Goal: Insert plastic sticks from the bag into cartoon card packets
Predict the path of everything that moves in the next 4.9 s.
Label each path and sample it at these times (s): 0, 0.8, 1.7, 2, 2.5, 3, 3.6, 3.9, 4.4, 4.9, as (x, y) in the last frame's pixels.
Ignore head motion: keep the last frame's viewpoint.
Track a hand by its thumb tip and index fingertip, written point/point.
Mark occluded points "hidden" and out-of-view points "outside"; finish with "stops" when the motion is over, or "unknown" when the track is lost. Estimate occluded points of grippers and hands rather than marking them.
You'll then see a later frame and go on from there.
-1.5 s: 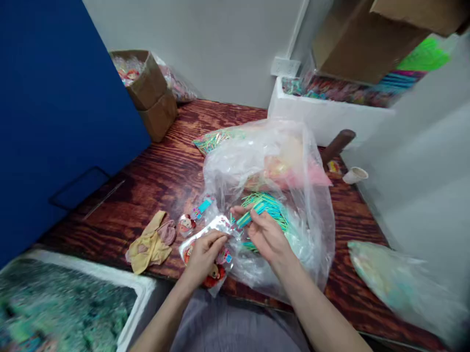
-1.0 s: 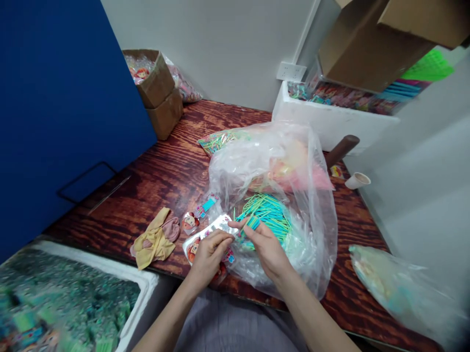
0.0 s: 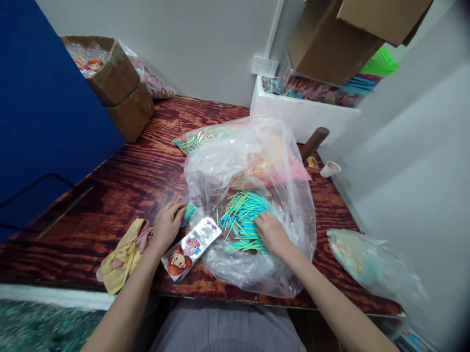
cartoon card packet: (192, 247) (192, 247) (192, 247) (199, 240) (195, 244) (189, 250) (201, 255) (208, 266) (209, 272) (212, 263)
bunch of blue and green sticks: hidden (261, 220) (242, 242) (244, 243) (243, 246) (244, 246) (245, 244) (247, 219) (238, 228) (223, 244)
left hand: (185, 209)/(188, 207) (189, 225)/(192, 220) (202, 234)/(197, 224) (198, 232)/(197, 234) (190, 231)/(194, 226) (183, 229)/(189, 228) (203, 240)/(210, 238) (215, 241)/(221, 243) (217, 245)/(224, 244) (215, 243)/(220, 239)
right hand: (258, 226)/(256, 228) (256, 218)/(260, 224) (236, 245)/(231, 249) (236, 245)/(229, 247) (237, 246)/(229, 248) (237, 247)/(228, 248) (238, 243)/(232, 245) (250, 210)/(247, 210) (237, 220)/(234, 221) (231, 231)/(230, 217)

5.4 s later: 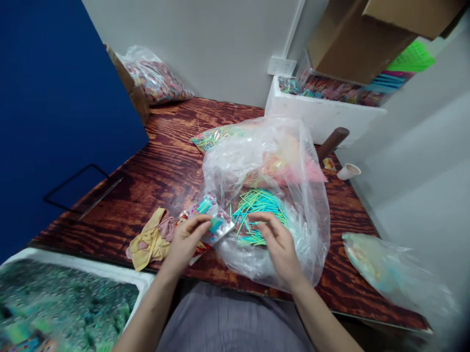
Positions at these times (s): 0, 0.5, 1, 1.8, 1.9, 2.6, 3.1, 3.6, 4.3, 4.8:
cartoon card packet: (209, 232) (200, 209) (195, 213) stops
cartoon card packet: (210, 232) (210, 232) (210, 232) (213, 239) (229, 240) (212, 234) (212, 240) (211, 243) (213, 250) (221, 252)
bunch of blue and green sticks: (216, 225) (203, 205) stops
bunch of blue and green sticks: hidden hidden hidden (268, 216) (259, 224) (260, 232) (269, 226) (266, 234) (261, 235) (263, 213)
left hand: (209, 223)/(211, 221) (197, 203)/(197, 194) (208, 230)/(209, 218) (212, 225)/(213, 231) (227, 229)/(230, 234) (211, 217)/(209, 213) (216, 222)/(214, 227) (214, 226)/(214, 225) (218, 231)/(217, 237) (226, 236)/(230, 240)
right hand: (259, 221)/(252, 217) (271, 226)/(268, 227) (272, 224)/(268, 223) (262, 219)/(259, 221) (254, 226)/(252, 228) (254, 232)/(250, 237) (264, 226)/(259, 230) (261, 233)/(254, 237) (255, 235)/(246, 238) (265, 206)/(258, 210)

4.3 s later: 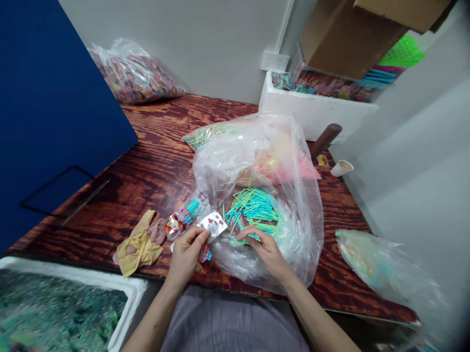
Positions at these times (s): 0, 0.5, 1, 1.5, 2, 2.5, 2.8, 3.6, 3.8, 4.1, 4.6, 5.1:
cartoon card packet: (202, 253) (212, 256) (207, 266) (214, 267) (217, 268) (216, 256) (194, 245) (185, 214) stops
bunch of blue and green sticks: (253, 237) (255, 213) (243, 220) (241, 219) (231, 225) (220, 249) (200, 235) (194, 207) stops
left hand: (209, 233)/(209, 239) (217, 238)/(221, 242) (216, 239)/(215, 250) (218, 241)/(223, 247) (221, 243)/(227, 243) (216, 242)/(221, 239) (193, 229)/(197, 226) (180, 209)/(181, 206) (175, 218)/(179, 215) (175, 223)/(179, 220) (210, 228)/(213, 216) (223, 225)/(223, 208)
right hand: (246, 236)/(237, 240) (255, 207)/(249, 211) (242, 211)/(239, 215) (236, 209)/(231, 213) (224, 218)/(218, 224) (219, 236)/(215, 242) (245, 226)/(236, 227) (264, 227)/(260, 226) (265, 227)/(261, 226) (268, 227)/(263, 230) (265, 212)/(264, 217) (266, 230)/(262, 229)

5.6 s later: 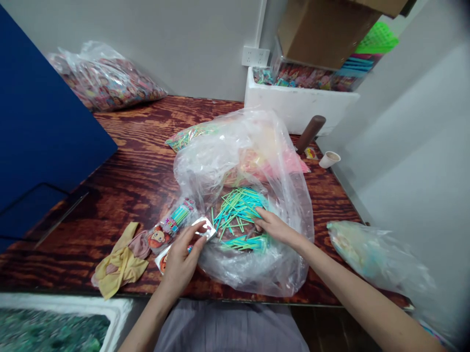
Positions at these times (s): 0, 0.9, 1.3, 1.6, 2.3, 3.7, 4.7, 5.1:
cartoon card packet: (186, 245) (186, 245) (186, 245) (186, 245) (188, 244) (164, 244) (172, 265) (176, 264)
bunch of blue and green sticks: (259, 217) (255, 221) (253, 223) (254, 225) (246, 230) (241, 234) (246, 229) (248, 231)
left hand: (205, 236)/(207, 223) (251, 212)/(255, 205) (245, 226)/(246, 205) (252, 236)/(253, 212) (191, 240)/(185, 225) (160, 222)/(159, 219) (182, 238)/(181, 243) (185, 239)/(184, 245)
right hand: (253, 221)/(257, 224) (237, 231)/(243, 231) (246, 225)/(245, 228) (248, 226)/(244, 228) (241, 231)/(235, 234) (235, 236)/(229, 239) (239, 232)/(235, 234) (241, 233)/(236, 235)

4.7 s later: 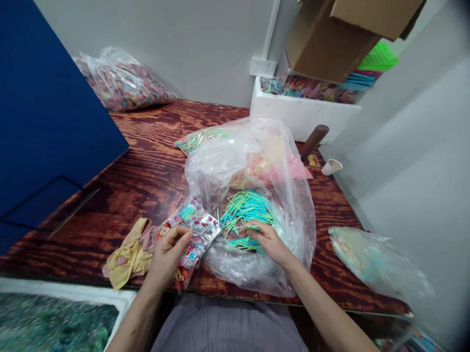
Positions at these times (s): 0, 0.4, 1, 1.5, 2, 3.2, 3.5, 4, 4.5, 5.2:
cartoon card packet: (186, 256) (189, 256) (193, 251) (192, 264) (192, 264) (192, 265) (190, 268) (202, 279) (203, 280) (204, 265)
bunch of blue and green sticks: (252, 228) (254, 230) (259, 215) (262, 211) (258, 223) (255, 236) (255, 237) (241, 218) (223, 228) (206, 253)
left hand: (193, 233)/(190, 238) (194, 235)/(193, 241) (199, 234)/(198, 236) (203, 236)/(204, 240) (199, 235)/(201, 240) (197, 240)/(198, 238) (198, 242)/(196, 239) (210, 246)/(211, 247) (207, 248)/(209, 246) (206, 247)/(210, 243)
right hand: (245, 230)/(241, 233) (247, 232)/(242, 233) (262, 216)/(253, 217) (266, 211)/(259, 215) (252, 223)/(245, 225) (248, 234)/(239, 235) (247, 235)/(237, 235) (243, 209)/(241, 207) (226, 214)/(222, 218) (221, 239)/(216, 232)

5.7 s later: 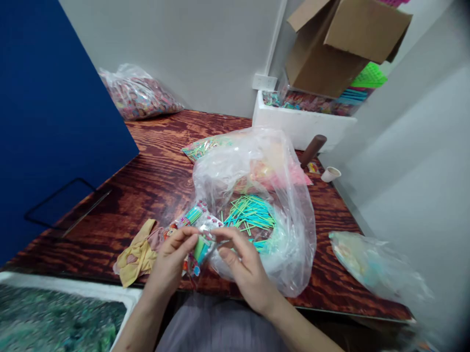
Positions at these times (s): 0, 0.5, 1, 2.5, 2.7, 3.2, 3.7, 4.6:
cartoon card packet: (198, 256) (190, 220) stops
bunch of blue and green sticks: (202, 249) (195, 215) (198, 212) stops
bunch of blue and green sticks: hidden hidden hidden (267, 232) (268, 228) (262, 223) (256, 237) (254, 234)
left hand: (197, 235)/(197, 235) (196, 204)/(196, 205) (237, 259)/(247, 252) (237, 268)/(250, 264) (239, 247)/(240, 228) (249, 217)/(249, 206) (242, 252)/(248, 249) (242, 237)/(239, 216)
right hand: (221, 246)/(212, 234) (263, 222)/(259, 219) (266, 251)/(266, 248) (265, 235)/(266, 242) (261, 227)/(263, 235) (255, 225)/(256, 231) (260, 247)/(255, 248) (250, 238)/(252, 245)

